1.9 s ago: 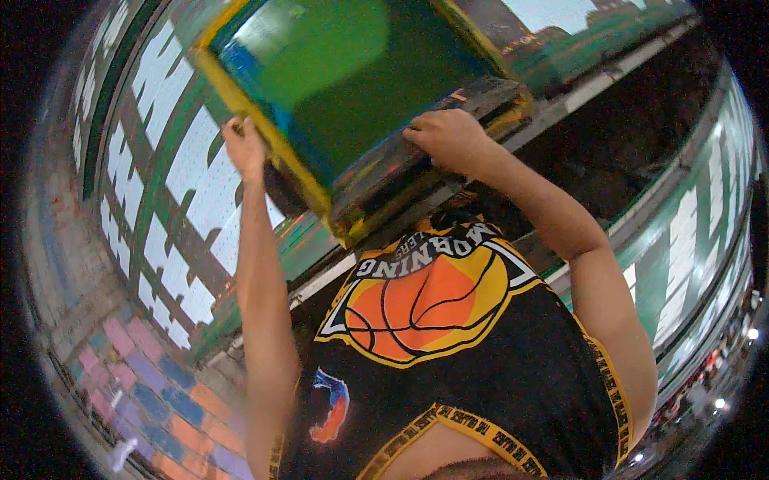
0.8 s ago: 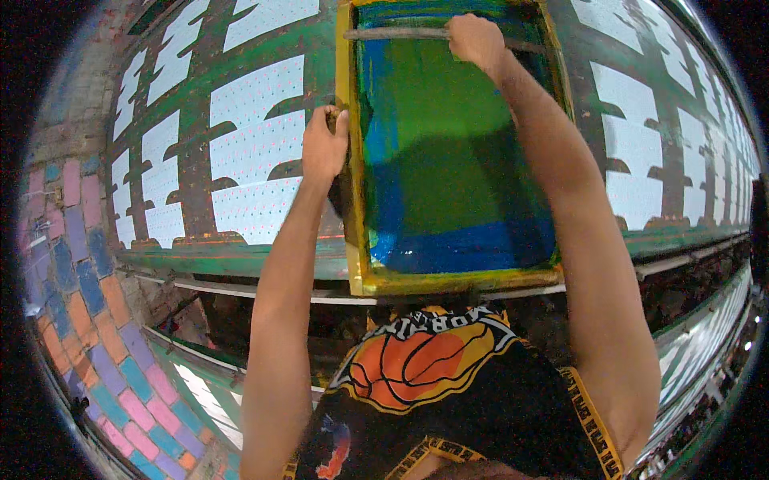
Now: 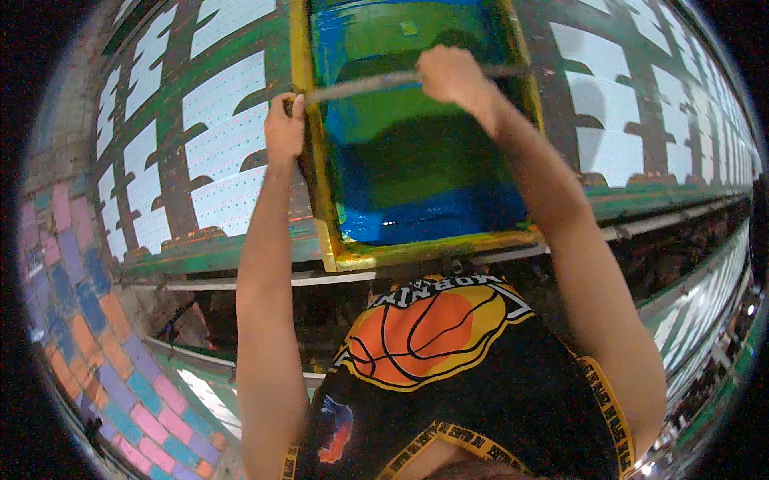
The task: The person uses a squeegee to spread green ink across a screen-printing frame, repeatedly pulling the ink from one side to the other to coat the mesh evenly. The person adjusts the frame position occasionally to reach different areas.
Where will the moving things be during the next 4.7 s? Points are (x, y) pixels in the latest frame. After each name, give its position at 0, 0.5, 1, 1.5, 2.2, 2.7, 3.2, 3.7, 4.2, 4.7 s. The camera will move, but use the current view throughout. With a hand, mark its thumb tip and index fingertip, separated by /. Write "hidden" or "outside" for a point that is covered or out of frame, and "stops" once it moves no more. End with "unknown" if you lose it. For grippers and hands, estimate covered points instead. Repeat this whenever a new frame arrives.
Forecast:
yellow screen-printing frame with green mesh: (417, 114) (421, 107) (460, 87) (576, 107) (582, 127) (589, 116) (583, 115) (577, 112) (574, 112) (570, 112)
ink-stained wooden squeegee: (421, 78) (448, 214) (496, 198) (601, 202) (603, 204) (601, 143) (568, 22) (580, 43) (566, 6) (581, 34)
left hand: (301, 97)/(292, 96) (307, 96)/(292, 87) (338, 45)/(319, 34) (516, 67)/(497, 51) (521, 74)/(503, 60) (518, 64)/(511, 64) (507, 69)/(498, 70) (499, 71)/(488, 73) stops
right hand: (430, 79)/(430, 75) (449, 222)/(442, 204) (496, 208)/(491, 185) (604, 210)/(603, 190) (618, 216)/(610, 193) (608, 150)/(602, 133) (572, 24)/(568, 20) (584, 44)/(578, 40) (571, 10)/(568, 8) (580, 36)/(577, 33)

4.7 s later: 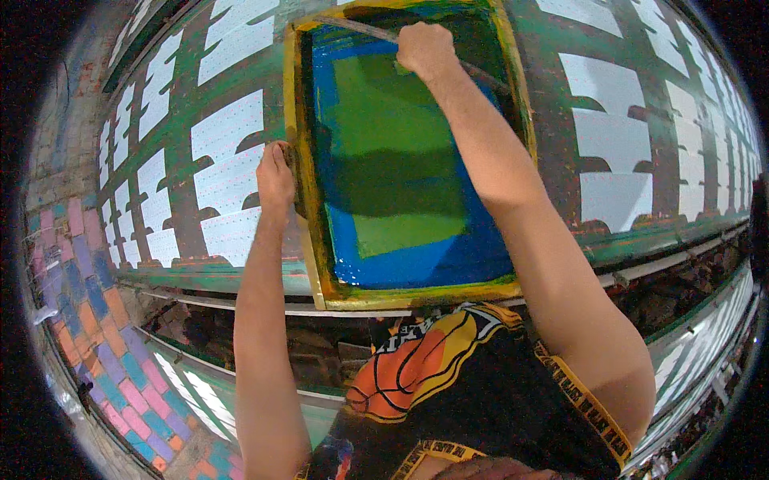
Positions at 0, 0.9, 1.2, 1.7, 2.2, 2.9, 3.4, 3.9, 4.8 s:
ink-stained wooden squeegee: (415, 46) (436, 201) (421, 248) (409, 139) (394, 25) (388, 36) (394, 161) (428, 259) (433, 256)
left hand: (277, 146)/(284, 146) (274, 137)/(279, 135) (272, 136)/(279, 135) (277, 140)/(284, 135) (280, 142)/(286, 141) (280, 145)/(286, 143) (279, 139)/(286, 138) (276, 134)/(283, 132) (290, 121)/(277, 108)
right hand: (407, 49)/(410, 46) (430, 211)/(437, 199) (419, 253)/(419, 232) (417, 148)/(407, 135) (398, 33)/(384, 22) (391, 39)/(390, 34) (396, 162)/(395, 158) (429, 260)/(429, 253) (440, 269)/(433, 250)

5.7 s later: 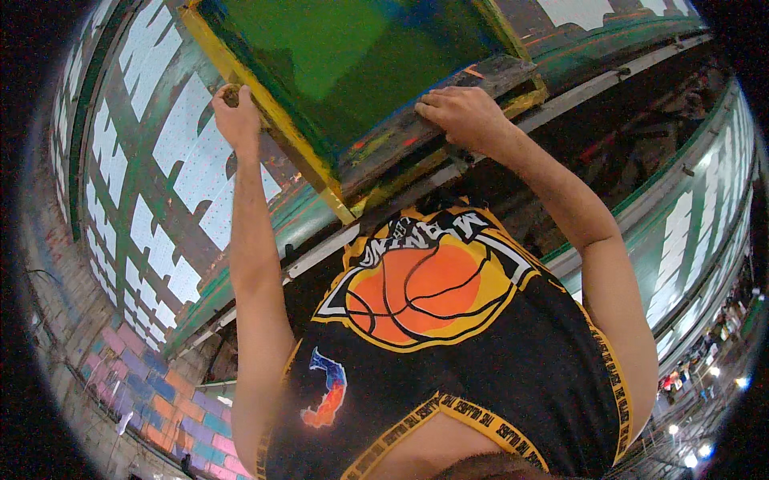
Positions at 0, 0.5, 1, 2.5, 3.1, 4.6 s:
yellow screen-printing frame with green mesh: (361, 66) (370, 60) (365, 48) (355, 44) (358, 39) outside
ink-stained wooden squeegee: (435, 122) (431, 124) (415, 84) outside (424, 124) (572, 42)
left hand: (245, 85)/(229, 87) (252, 86)/(236, 87) (260, 80)/(245, 80) (258, 89)/(244, 91) (261, 82)/(245, 83) outside
right hand: (448, 125)/(423, 106) (447, 120)/(440, 114) (437, 85)/(406, 70) outside (437, 121)/(417, 112) (587, 46)/(571, 35)

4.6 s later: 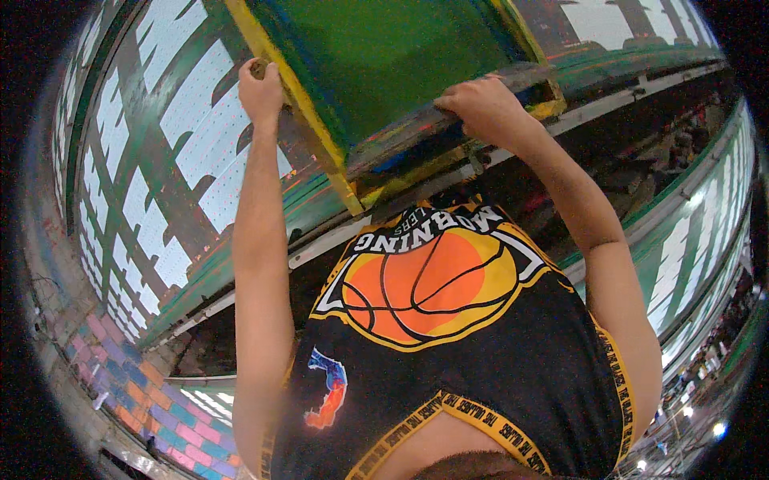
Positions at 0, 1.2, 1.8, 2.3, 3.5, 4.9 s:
yellow screen-printing frame with green mesh: (390, 58) (388, 45) (392, 47) (379, 40) (541, 11) outside
ink-stained wooden squeegee: (447, 116) outside (418, 65) (442, 114) (603, 64) outside
left hand: (272, 63)/(256, 61) (272, 85)/(260, 86) (271, 69)/(256, 70) (252, 58)/(236, 55) outside outside
right hand: (469, 119)/(448, 105) outside (432, 63)/(419, 57) (452, 124)/(436, 111) (611, 71)/(599, 58) outside

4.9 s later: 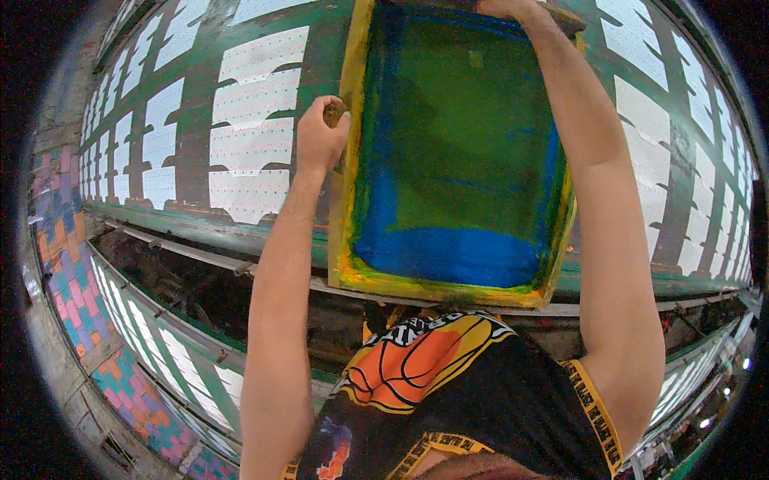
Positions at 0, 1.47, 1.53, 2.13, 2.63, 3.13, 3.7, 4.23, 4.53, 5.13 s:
yellow screen-printing frame with green mesh: (459, 150) (508, 141) (520, 146) (591, 180) (600, 197) (608, 190) (604, 182) (603, 184) (599, 177) (617, 169)
ink-stained wooden squeegee: (490, 6) (526, 258) (538, 258) (602, 272) (606, 277) (621, 143) (621, 61) (612, 191) (594, 272) (623, 265)
left hand: (347, 113)/(336, 101) (400, 64)/(386, 46) (429, 71)/(413, 52) (548, 124)/(537, 105) (552, 128)/(539, 109) (553, 135)/(543, 120) (540, 140)/(531, 126) (544, 133)/(534, 117) (539, 128)/(530, 111) (591, 112)/(583, 92)
right hand: (491, 10)/(499, 8) (523, 266)/(523, 257) (539, 268)/(539, 257) (602, 279)/(603, 266) (611, 283)/(609, 266) (627, 151)/(623, 139) (622, 65)/(622, 61) (621, 199)/(618, 193) (601, 275)/(598, 262) (621, 266)/(622, 261)

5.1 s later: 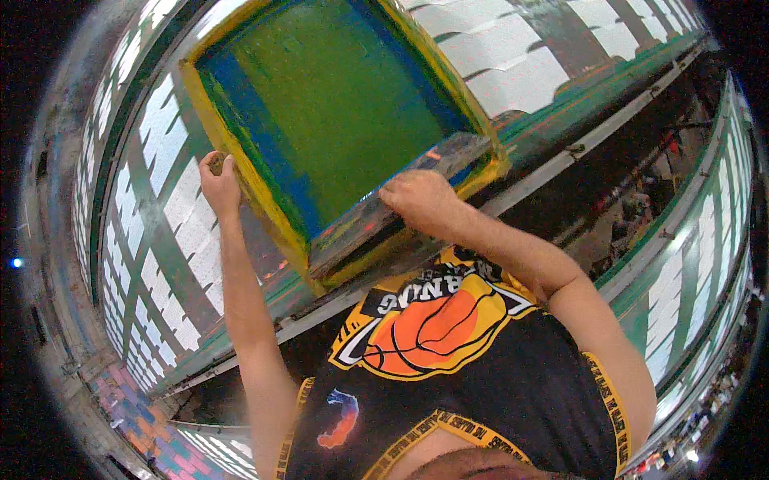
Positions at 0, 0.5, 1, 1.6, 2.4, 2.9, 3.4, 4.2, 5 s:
yellow screen-printing frame with green mesh: (339, 122) (458, 72) (473, 78) (477, 62) (475, 68) (476, 73) (463, 59) (567, 34) (583, 29)
ink-stained wooden squeegee: (400, 200) (534, 133) (546, 135) (463, 27) outside (530, 115) (540, 115) (629, 77) (618, 60)
left hand: (229, 156)/(216, 153) (364, 75)/(345, 74) (377, 76)/(360, 75) (388, 76)/(372, 75) (380, 84)/(365, 83) (376, 78)/(358, 76) (356, 48)/(337, 42) (519, 8)/outside (527, 11)/(512, 5)
right hand: (398, 204)/(396, 198) (539, 138)/(524, 126) (557, 139)/(540, 127) (477, 26)/(460, 21) outside (545, 113)/(532, 108) (548, 122)/(542, 111) (633, 84)/(625, 71) (625, 61)/(614, 50)

